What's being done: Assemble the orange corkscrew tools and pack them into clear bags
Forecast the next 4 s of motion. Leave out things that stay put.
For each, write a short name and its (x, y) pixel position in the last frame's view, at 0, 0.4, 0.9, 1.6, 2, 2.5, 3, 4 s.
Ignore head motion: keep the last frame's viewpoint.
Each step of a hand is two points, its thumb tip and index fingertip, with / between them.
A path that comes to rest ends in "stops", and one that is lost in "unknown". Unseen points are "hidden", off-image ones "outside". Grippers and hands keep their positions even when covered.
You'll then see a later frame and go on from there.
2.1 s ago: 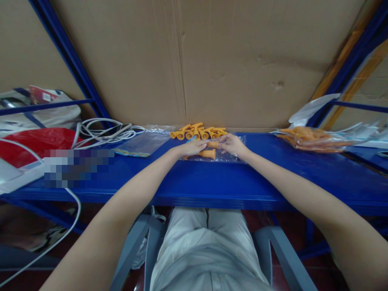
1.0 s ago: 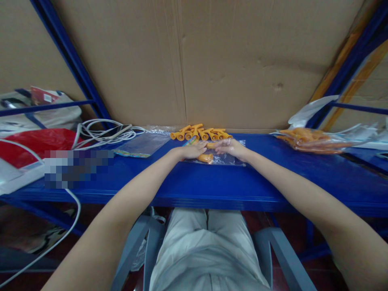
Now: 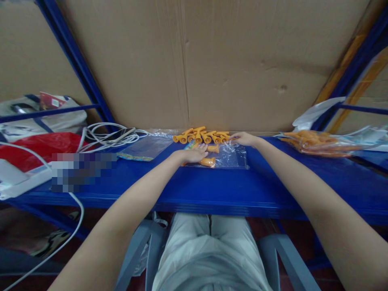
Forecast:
orange corkscrew tool: (226, 137) (246, 145) (253, 145) (256, 143) (254, 146) (256, 142) (246, 138) (241, 145)
right hand: (231, 143)/(226, 141) (248, 143)/(240, 143) (259, 145)/(253, 140) (264, 141)/(257, 139) (261, 142)/(256, 140) (261, 137)/(259, 133) (252, 134)/(250, 129) (242, 138)/(243, 138)

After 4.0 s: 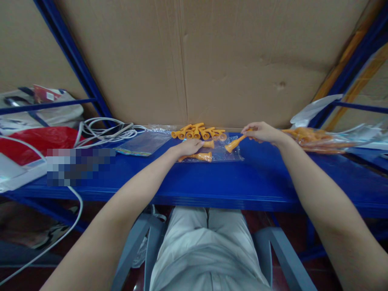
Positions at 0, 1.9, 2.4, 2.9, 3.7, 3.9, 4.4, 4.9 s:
orange corkscrew tool: (238, 141) (218, 138) (217, 140) (216, 144) (216, 143) (217, 143) (219, 141) (222, 143)
right hand: (240, 134)/(241, 134) (230, 140)/(229, 139) (227, 144)/(225, 141) (221, 143)/(219, 140) (222, 140)/(227, 143) (222, 140)/(228, 145) (229, 139)/(231, 142) (231, 141)/(234, 146)

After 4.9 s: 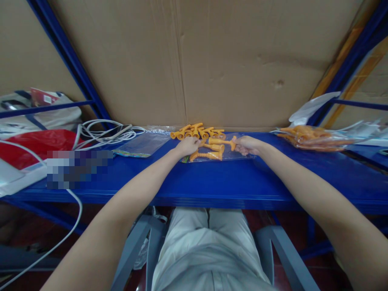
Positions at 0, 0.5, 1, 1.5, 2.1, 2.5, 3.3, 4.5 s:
orange corkscrew tool: (221, 142) (213, 141) (214, 140) (212, 144) (212, 145) (211, 145) (209, 142) (209, 142)
orange corkscrew tool: hidden hidden hidden hidden hidden (216, 133) (217, 133) (251, 141)
left hand: (199, 140)/(198, 146) (200, 140)/(201, 142) (205, 143)/(208, 139) (206, 145)/(205, 147) (207, 145)/(206, 148) (206, 146)/(205, 148) (207, 147)/(205, 149) (204, 144)/(202, 147)
right hand: (230, 141)/(233, 146) (223, 147)/(227, 145) (217, 152)/(218, 154) (217, 154)/(211, 151) (224, 149)/(223, 150) (219, 150)/(215, 148) (225, 132)/(222, 132) (259, 143)/(252, 140)

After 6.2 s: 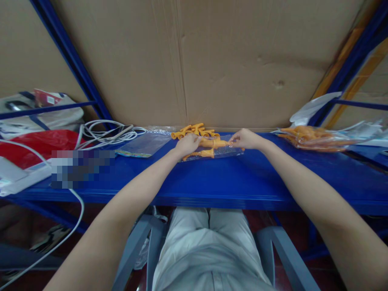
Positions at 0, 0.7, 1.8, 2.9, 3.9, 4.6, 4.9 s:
orange corkscrew tool: (218, 144) (214, 148) (207, 148) hidden hidden hidden hidden
orange corkscrew tool: hidden hidden (212, 135) (212, 134) (250, 143) (251, 137) (238, 143)
left hand: (200, 137)/(199, 140) (207, 140)/(200, 140) (199, 132)/(197, 139) (197, 139)/(197, 142) (197, 139)/(197, 140) (194, 134)/(194, 137) (194, 134)/(194, 139)
right hand: (231, 145)/(229, 146) (223, 145)/(223, 146) (220, 151)/(215, 148) (214, 134)/(210, 135) (258, 142)/(250, 137) (257, 139)/(254, 138) (243, 144)/(242, 144)

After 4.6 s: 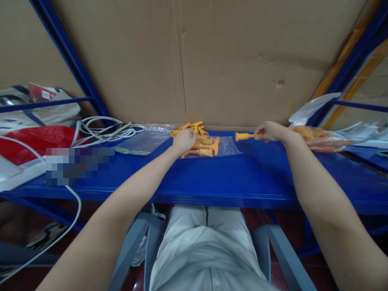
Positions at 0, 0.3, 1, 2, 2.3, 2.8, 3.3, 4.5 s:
clear plastic bag with colorful header: (210, 146) (210, 147) (208, 146) (207, 146) (207, 147) (207, 147) (208, 148) (210, 155)
orange corkscrew tool: (250, 136) (237, 142) (215, 145) (207, 144) (207, 145) hidden hidden hidden
left hand: (193, 132)/(193, 136) (193, 132)/(193, 138) (194, 132)/(194, 138) (191, 128)/(192, 137) (194, 133)/(192, 138) (195, 135)/(196, 135) (200, 134)/(199, 140) (199, 138)/(201, 140)
right hand: (256, 139)/(253, 138) (242, 144)/(241, 143) (219, 147)/(220, 145) (218, 149)/(217, 140) (215, 151)/(219, 148) (221, 137)/(222, 147) (229, 140)/(230, 142) (224, 136)/(231, 136)

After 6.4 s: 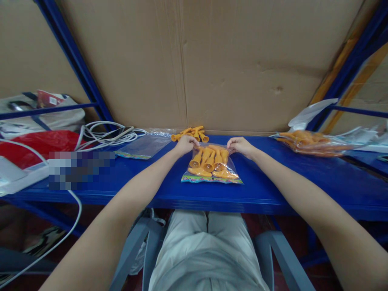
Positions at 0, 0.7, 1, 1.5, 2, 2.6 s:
clear plastic bag with colorful header: (212, 163) (213, 163) (212, 162) (213, 164) (212, 168) (214, 171)
left hand: (194, 145)/(198, 147) (193, 148)/(196, 152) (193, 146)/(196, 151) (195, 142)/(200, 146) (200, 145)/(211, 146) (202, 145)/(213, 144)
right hand: (229, 150)/(227, 147) (232, 149)/(230, 152) (226, 146)/(228, 152) (217, 148)/(222, 144) (220, 150)/(222, 152) (217, 154)/(216, 155)

